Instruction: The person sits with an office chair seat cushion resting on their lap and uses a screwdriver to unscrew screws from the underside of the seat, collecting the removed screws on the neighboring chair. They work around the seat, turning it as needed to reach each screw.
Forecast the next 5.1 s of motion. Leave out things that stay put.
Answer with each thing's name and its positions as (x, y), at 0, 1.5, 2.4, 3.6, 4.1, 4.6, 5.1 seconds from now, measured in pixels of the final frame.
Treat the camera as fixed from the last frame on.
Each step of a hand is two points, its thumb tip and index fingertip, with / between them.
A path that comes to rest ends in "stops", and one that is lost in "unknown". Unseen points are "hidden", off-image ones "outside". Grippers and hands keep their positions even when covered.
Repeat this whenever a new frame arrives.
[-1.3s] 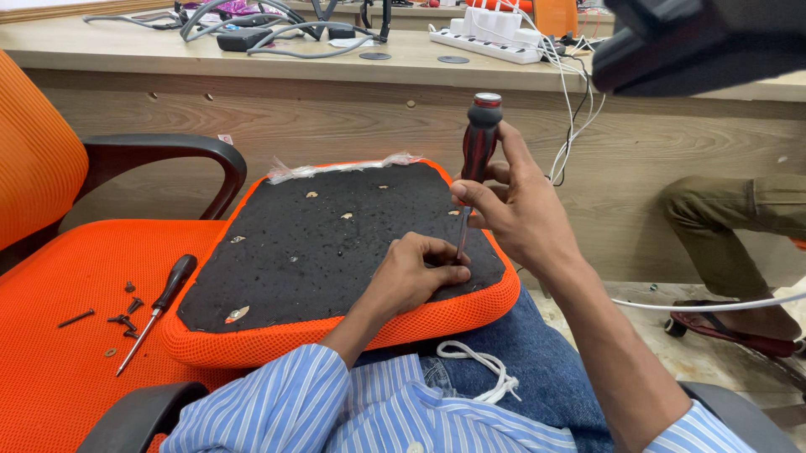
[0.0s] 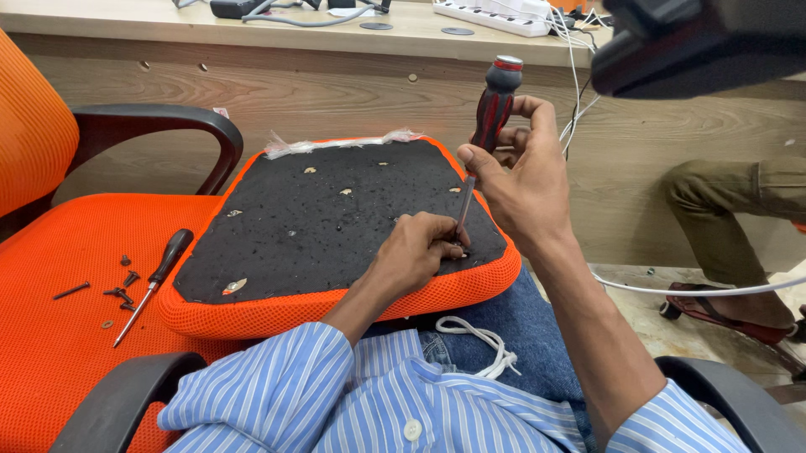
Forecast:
red and black screwdriver: (487, 133) (496, 131) (504, 137) (502, 133) (483, 135) (480, 138) (495, 138)
left hand: (455, 249)/(461, 246) (465, 249)/(460, 243) (473, 257)/(457, 239) (465, 251)/(467, 239) stops
right hand: (460, 148)/(502, 106) (464, 136)/(482, 122) (487, 141)/(498, 108) (490, 139)/(514, 90) (466, 153)/(489, 96) (449, 158)/(499, 113) (471, 149)/(491, 117)

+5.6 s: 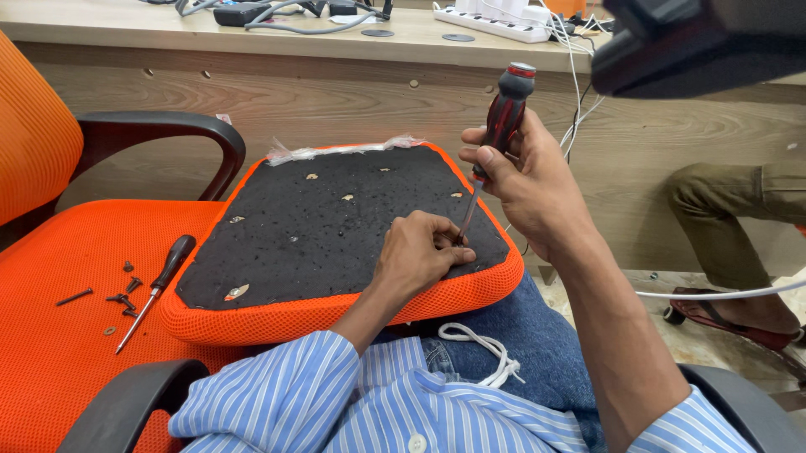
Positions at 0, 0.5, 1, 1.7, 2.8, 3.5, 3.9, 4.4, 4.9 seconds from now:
red and black screwdriver: (495, 138) (479, 134) (486, 132) (498, 134) (498, 133) (473, 139) (491, 134) (483, 133) (501, 134)
right hand: (479, 150)/(481, 125) (459, 150)/(483, 107) (468, 148)/(495, 105) (482, 146)/(494, 102) (482, 149)/(502, 99) (447, 164)/(492, 109) (464, 142)/(500, 105) (467, 142)/(493, 101) (500, 132)/(493, 112)

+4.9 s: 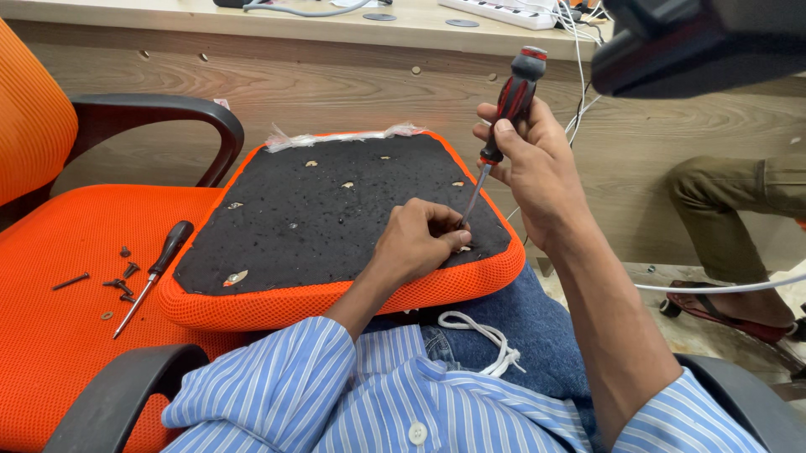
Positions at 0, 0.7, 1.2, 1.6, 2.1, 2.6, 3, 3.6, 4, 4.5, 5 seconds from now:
right hand: (501, 121)/(494, 100) (487, 123)/(493, 85) (473, 126)/(497, 88) (470, 132)/(508, 94) (494, 123)/(505, 87) (470, 129)/(503, 106) (510, 114)/(510, 88) (468, 122)/(517, 97) (507, 108)/(538, 70) (507, 100)/(557, 40) (494, 106)/(528, 50)

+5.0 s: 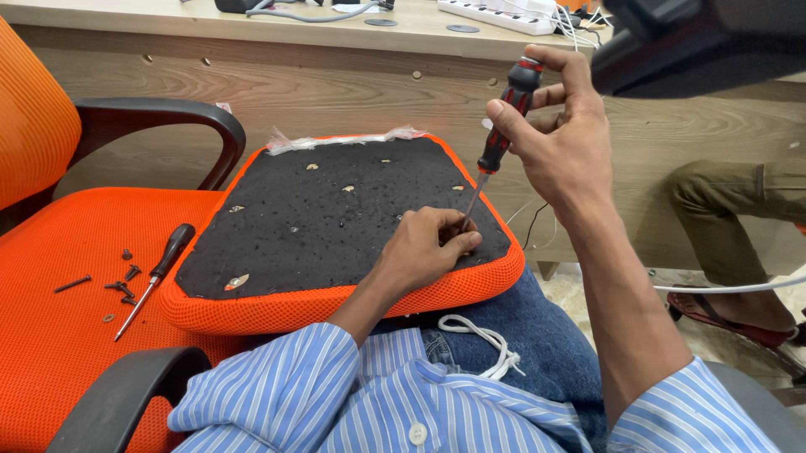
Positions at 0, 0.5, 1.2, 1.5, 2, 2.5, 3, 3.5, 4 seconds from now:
red and black screwdriver: (501, 133) (509, 134) (516, 140) (521, 141) (509, 135) stops
right hand: (496, 114)/(529, 59) (505, 106)/(542, 61) (527, 105)/(546, 58) (508, 121)/(559, 78) (505, 115)/(544, 69) (513, 109)/(547, 69) (507, 120)/(551, 73) (510, 110)/(542, 67) (510, 116)/(541, 71)

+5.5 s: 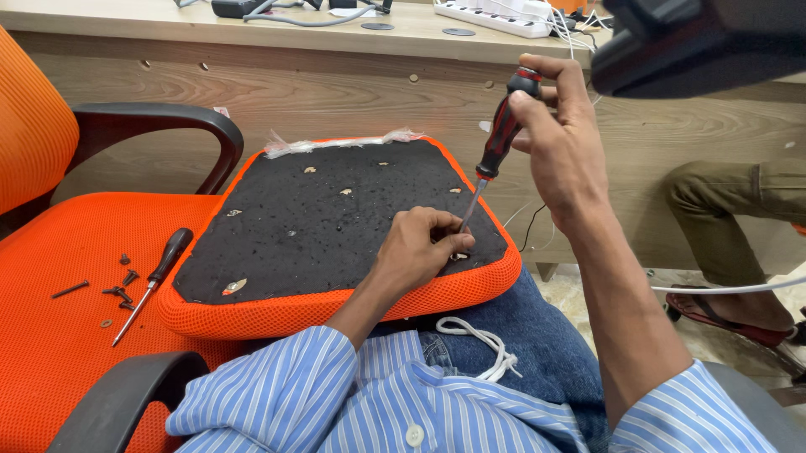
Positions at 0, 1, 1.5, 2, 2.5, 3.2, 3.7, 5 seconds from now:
right hand: (519, 101)/(528, 63) (506, 115)/(529, 69) (482, 124)/(529, 80) (473, 128)/(513, 80) (485, 115)/(499, 62) (499, 127)/(513, 62) (487, 122)/(520, 72) (495, 142)/(527, 65)

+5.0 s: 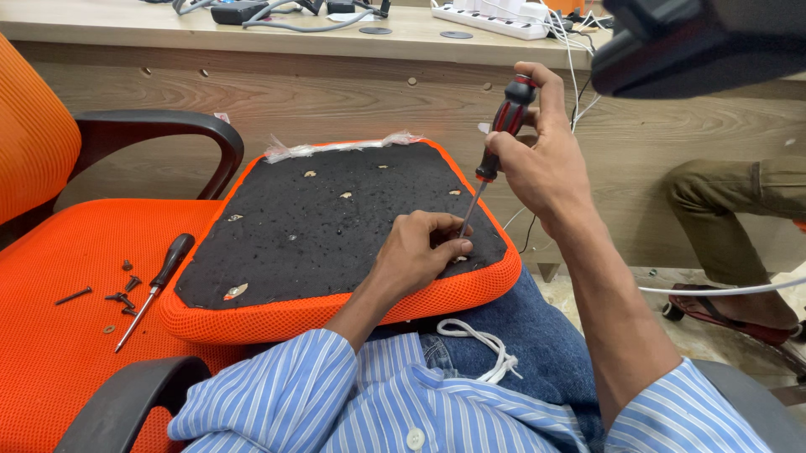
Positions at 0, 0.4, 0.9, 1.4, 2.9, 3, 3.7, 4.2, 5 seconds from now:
right hand: (494, 143)/(526, 66) (475, 132)/(516, 71) (475, 128)/(511, 78) (464, 143)/(500, 73) (488, 124)/(504, 63) (474, 138)/(502, 75) (475, 142)/(503, 72) (476, 148)/(502, 77) (488, 128)/(510, 74)

